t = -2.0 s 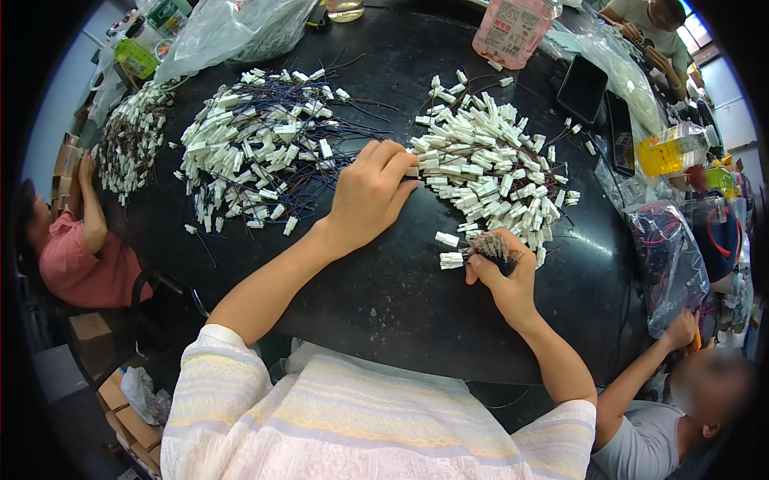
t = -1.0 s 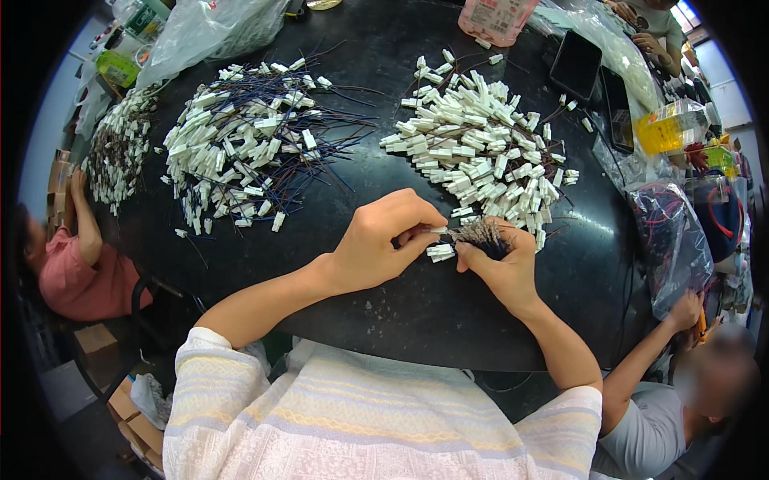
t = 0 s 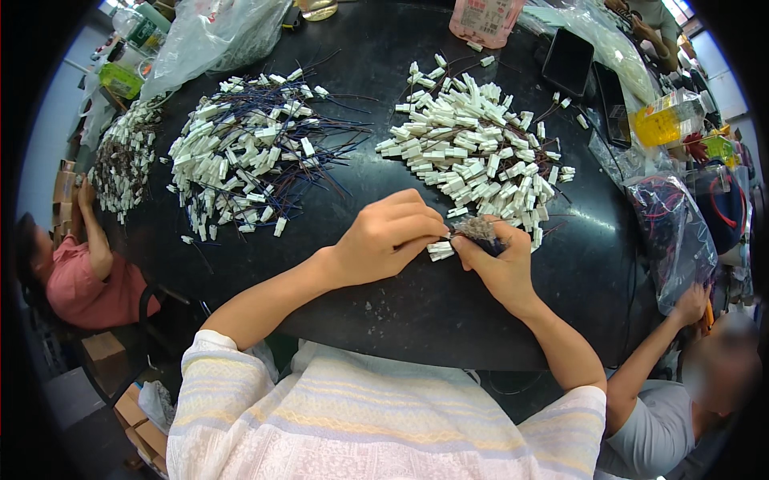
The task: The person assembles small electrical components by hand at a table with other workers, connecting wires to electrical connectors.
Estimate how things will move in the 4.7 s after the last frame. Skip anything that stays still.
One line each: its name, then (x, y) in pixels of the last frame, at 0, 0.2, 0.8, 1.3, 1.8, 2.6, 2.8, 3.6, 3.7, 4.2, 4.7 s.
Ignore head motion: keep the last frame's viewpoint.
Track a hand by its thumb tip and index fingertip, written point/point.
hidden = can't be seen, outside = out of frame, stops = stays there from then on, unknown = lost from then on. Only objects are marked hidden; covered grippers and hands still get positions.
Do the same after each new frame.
white connector with brown wire: hidden (456, 188) (443, 224) (446, 232) hidden hidden hidden hidden hidden hidden hidden
white connector with brown wire: hidden hidden hidden hidden hidden (439, 198) (438, 212) (444, 233) (444, 236) (442, 234) hidden
white connector with brown wire: hidden hidden hidden hidden hidden hidden hidden (424, 202) (424, 202) (421, 198) (437, 221)
left hand: (429, 233)/(440, 228) (444, 199)/(452, 184) (434, 226)/(444, 214) (437, 234)/(442, 223) (439, 242)/(446, 232) (425, 202)/(430, 192) (428, 215)/(434, 206) (427, 234)/(436, 223) (428, 236)/(437, 226) (422, 199)/(424, 180) (433, 222)/(437, 215)

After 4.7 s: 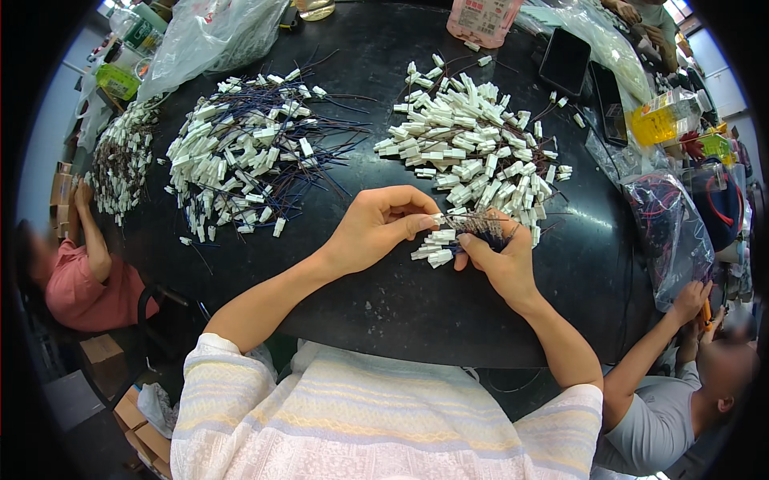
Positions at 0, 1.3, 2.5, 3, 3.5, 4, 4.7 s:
white connector with brown wire: hidden hidden hidden hidden (431, 214) (431, 225) (439, 236)
left hand: (431, 221)/(435, 214) (422, 177)/(424, 167) (437, 239)/(442, 228) (433, 172)/(442, 159) (424, 216)/(430, 208) (423, 228)/(430, 216) (429, 238)/(435, 225)

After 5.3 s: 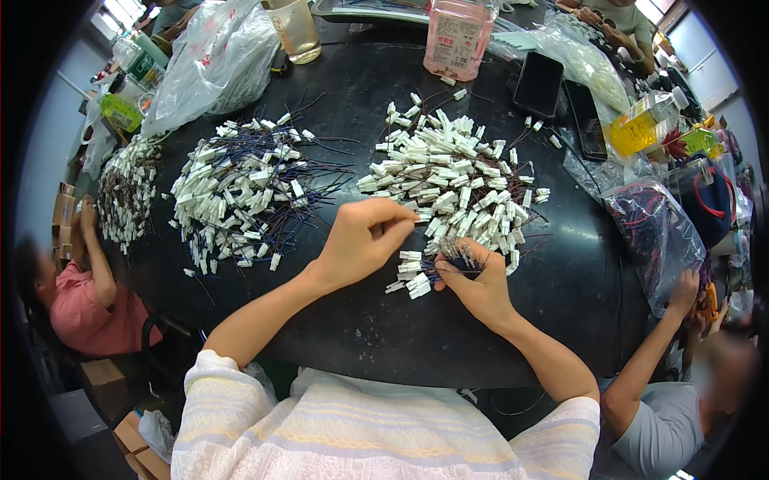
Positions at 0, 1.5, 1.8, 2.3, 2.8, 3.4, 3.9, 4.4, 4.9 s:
bundle of dark blue wires: (460, 259) (460, 264) (468, 263) (466, 266) (486, 265) (482, 261) (476, 267) (475, 270) (485, 252)
white connector with brown wire: (415, 218) (425, 264) (426, 261) hidden hidden hidden hidden hidden hidden
white connector with brown wire: hidden hidden hidden hidden hidden hidden (406, 230) (431, 274) (427, 270)
left hand: (411, 229)/(414, 221) (416, 267)/(419, 259) (420, 267)/(420, 258) (438, 281)/(440, 259) (230, 167)/(226, 153) (390, 207)/(391, 191) (402, 233)/(402, 224) (428, 279)/(435, 265) (416, 278)/(425, 263)
right hand: (439, 267)/(441, 265) (442, 270)/(443, 267) (441, 267)/(443, 264) (444, 268)/(442, 263) (462, 264)/(458, 263) (462, 266)/(460, 267) (452, 268)/(449, 266) (444, 274)/(444, 266) (458, 264)/(454, 259)

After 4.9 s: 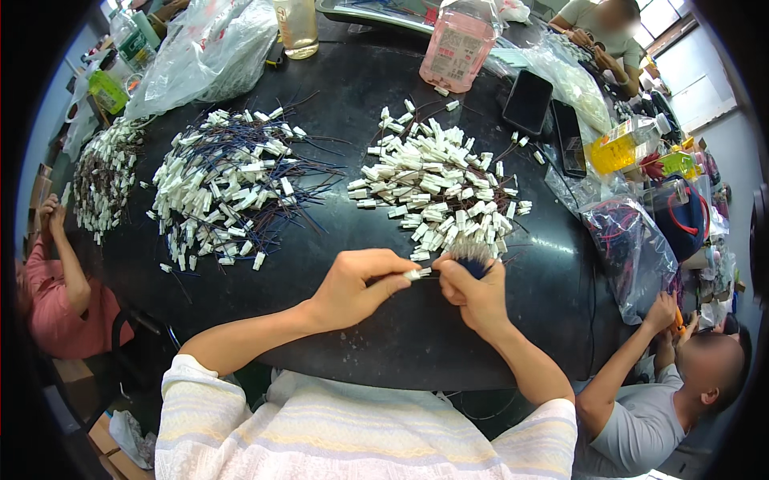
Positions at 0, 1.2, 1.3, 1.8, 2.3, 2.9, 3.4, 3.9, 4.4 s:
bundle of dark blue wires: (471, 259) (454, 276) (456, 276) (455, 275) (441, 278) (452, 269) (451, 268) (443, 272) (442, 274)
white connector with brown wire: hidden hidden hidden hidden hidden hidden (381, 223) (399, 261) (412, 275)
left hand: (403, 282)/(412, 268) (402, 282)/(411, 269) (402, 282)/(411, 269) (404, 286)/(410, 275) (407, 290)/(410, 282) (377, 224)/(382, 208) (377, 227)/(376, 220) (392, 267)/(395, 255) (404, 282)/(408, 275)
right hand: (444, 269)/(440, 265) (436, 285)/(439, 286) (435, 284)/(437, 282) (432, 284)/(434, 283) (425, 289)/(424, 287) (434, 276)/(433, 282) (433, 274)/(432, 275) (426, 279)/(427, 273) (424, 285)/(427, 279)

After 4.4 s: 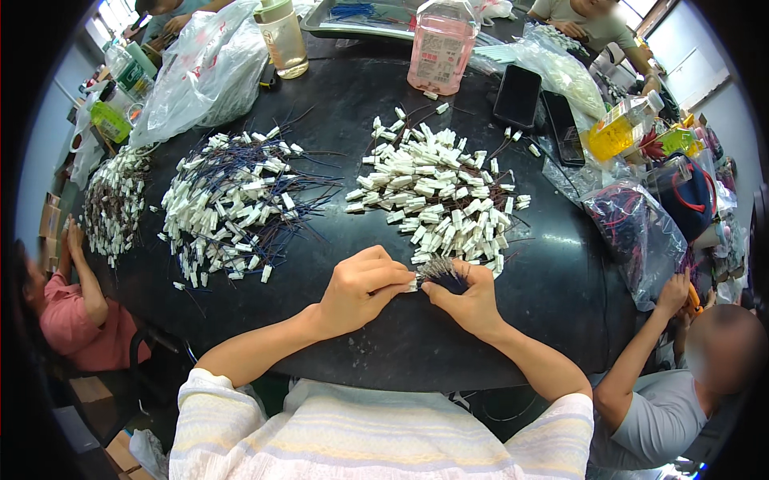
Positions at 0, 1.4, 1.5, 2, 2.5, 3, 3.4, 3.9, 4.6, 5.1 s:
bundle of dark blue wires: (445, 276) (449, 272) (447, 273) (448, 275) (442, 275) (449, 274) (441, 277) (461, 265) (455, 269) (455, 273)
left hand: (407, 286)/(410, 278) (400, 274)/(400, 264) (399, 275)/(399, 265) (401, 287)/(408, 278) (399, 287)/(409, 276) (406, 285)/(411, 274) (397, 286)/(395, 276) (302, 201)/(297, 182) (395, 266)/(400, 259) (394, 277)/(405, 272)
right hand: (426, 288)/(430, 282) (432, 284)/(433, 280) (431, 285)/(433, 280) (432, 284)/(432, 281) (429, 286)/(429, 284) (431, 282)/(432, 283) (427, 284)/(427, 285) (445, 270)/(444, 273) (434, 277)/(436, 275) (432, 284)/(435, 280)

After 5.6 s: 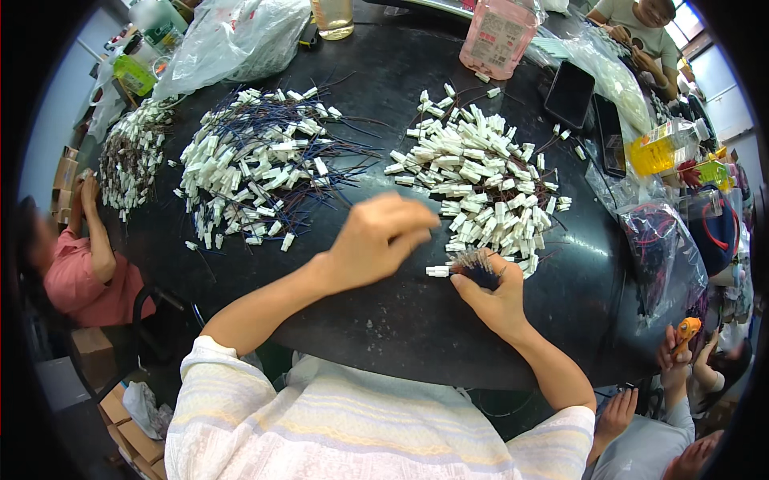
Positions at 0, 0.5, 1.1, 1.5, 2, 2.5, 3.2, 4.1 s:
white connector with brown wire: hidden (428, 252) (428, 251) (433, 257) (438, 266) stops
left hand: (419, 232)/(426, 222) (424, 251)/(425, 241) (423, 257)/(430, 246) (426, 258)/(434, 253) (432, 264)/(440, 256) (424, 224)/(433, 211) (427, 254)/(437, 244) (428, 262)/(434, 256)

